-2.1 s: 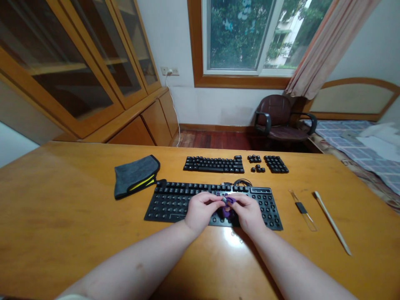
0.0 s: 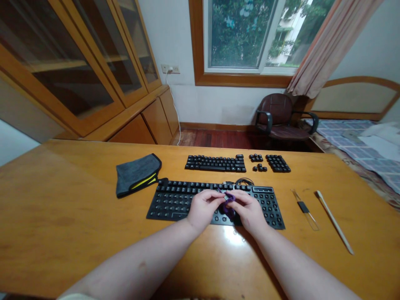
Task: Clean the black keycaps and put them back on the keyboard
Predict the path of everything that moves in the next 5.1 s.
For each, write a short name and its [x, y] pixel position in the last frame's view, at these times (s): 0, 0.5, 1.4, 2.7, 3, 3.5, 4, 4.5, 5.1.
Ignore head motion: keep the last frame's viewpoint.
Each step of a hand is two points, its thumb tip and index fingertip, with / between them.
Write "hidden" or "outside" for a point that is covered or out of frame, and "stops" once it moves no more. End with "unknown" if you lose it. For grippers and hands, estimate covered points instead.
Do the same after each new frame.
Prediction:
small black keycap: [226, 197] [227, 200] [228, 197] [225, 201] [225, 200] [224, 199] [223, 197] [222, 191] [218, 186]
left hand: [223, 199]/[224, 197] [225, 200]/[226, 198] [224, 200]/[226, 196] [224, 202]/[228, 198] [222, 201]/[228, 197] [223, 201]/[228, 197] [223, 200]/[224, 193] [221, 196]/[222, 188] [218, 189]/[220, 184]
right hand: [228, 202]/[226, 196] [232, 199]/[230, 200] [231, 198]/[229, 198] [229, 201]/[226, 199] [230, 199]/[226, 199] [231, 198]/[227, 197] [236, 198]/[234, 201] stops

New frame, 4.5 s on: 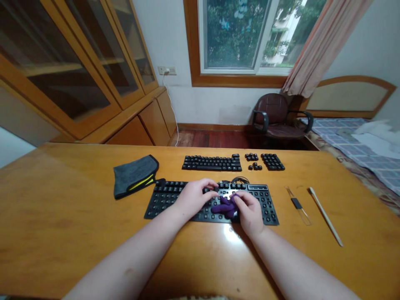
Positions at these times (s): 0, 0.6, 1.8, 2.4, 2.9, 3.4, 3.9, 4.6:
purple cleaning cloth: [226, 208] [226, 207] [225, 206] [225, 206] [225, 206] [226, 205] [225, 204] [223, 199]
wide black keycap: [236, 156] [236, 156] [236, 156] [236, 156] [236, 154] [236, 152] [223, 173] [220, 189]
left hand: [217, 194]/[218, 187] [214, 187]/[216, 183] [220, 194]/[220, 195] [219, 187]/[220, 188] [234, 151]/[233, 153] [239, 152]/[237, 151] [221, 175]/[223, 167] [220, 199]/[218, 188]
right hand: [235, 197]/[232, 200] [234, 196]/[231, 199] [233, 197]/[230, 200] [232, 197]/[230, 201] [232, 197]/[230, 201] [233, 195]/[230, 199] [235, 193]/[230, 194] [224, 202]/[226, 192]

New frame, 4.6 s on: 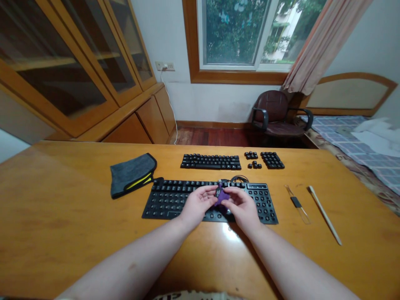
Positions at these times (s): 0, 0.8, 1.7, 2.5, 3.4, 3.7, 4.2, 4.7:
purple cleaning cloth: [222, 199] [224, 205] [225, 206] [225, 208] [225, 204] stops
wide black keycap: [219, 188] [222, 198] [221, 201] [221, 205] [220, 197] [221, 203] [219, 204] [220, 201]
left hand: [219, 199]/[217, 188] [218, 201]/[222, 193] [218, 204]/[225, 197] [221, 208]/[225, 203] [218, 202]/[222, 192] [221, 208]/[221, 202] [218, 206]/[221, 201] [217, 207]/[222, 205]
right hand: [223, 202]/[225, 192] [223, 203]/[224, 193] [226, 200]/[225, 200] [223, 202]/[227, 208] [224, 202]/[226, 198] [225, 202]/[226, 197] [223, 203]/[224, 195] [220, 209]/[226, 194]

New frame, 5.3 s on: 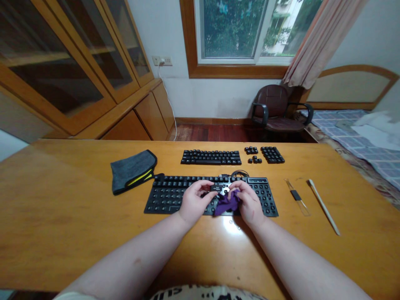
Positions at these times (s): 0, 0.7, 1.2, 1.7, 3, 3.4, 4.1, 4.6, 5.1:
purple cleaning cloth: [227, 204] [227, 214] [247, 205] [248, 211] [239, 207] [237, 207] [239, 202] [227, 196] [232, 193]
wide black keycap: [216, 189] [219, 189] [234, 174] [227, 182] [228, 187] [227, 186] hidden hidden hidden
left hand: [216, 193]/[213, 185] [217, 193]/[216, 182] [219, 196]/[221, 183] [218, 195]/[220, 180] [218, 196]/[223, 186] [219, 196]/[223, 186] [222, 196]/[225, 184] [222, 195]/[224, 194] [231, 205]/[234, 193]
right hand: [236, 190]/[231, 189] [224, 194]/[222, 186] [239, 176]/[236, 174] [231, 185]/[228, 181] [228, 187]/[227, 190] [228, 189]/[226, 190] [242, 191]/[234, 188] [237, 185]/[234, 185] [241, 183]/[238, 179]

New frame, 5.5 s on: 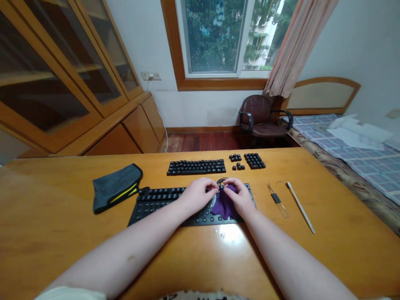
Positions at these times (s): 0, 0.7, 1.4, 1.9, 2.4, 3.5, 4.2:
purple cleaning cloth: [224, 204] [223, 203] [222, 202] [221, 199] stops
small black keycap: [231, 156] [229, 154] [222, 151] [215, 188] stops
left hand: [215, 189]/[218, 189] [228, 159]/[230, 154] [221, 154]/[222, 151] [216, 192]/[217, 185] [216, 193]/[219, 184] [215, 191]/[217, 189] [217, 193]/[217, 187]

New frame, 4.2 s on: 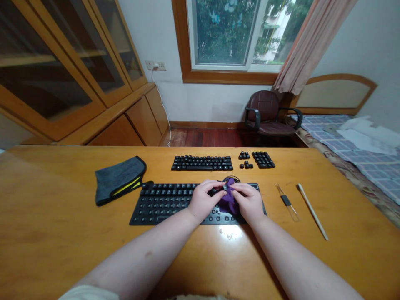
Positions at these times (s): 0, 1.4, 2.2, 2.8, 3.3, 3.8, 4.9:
purple cleaning cloth: [229, 197] [228, 198] [229, 198] [226, 198] [229, 198] [229, 199] [242, 187]
right hand: [231, 190]/[229, 188] [230, 191]/[228, 190] [232, 188]/[229, 187] [226, 195]/[225, 185] [230, 189]/[226, 189] [229, 190]/[226, 190] [250, 175]/[247, 176]

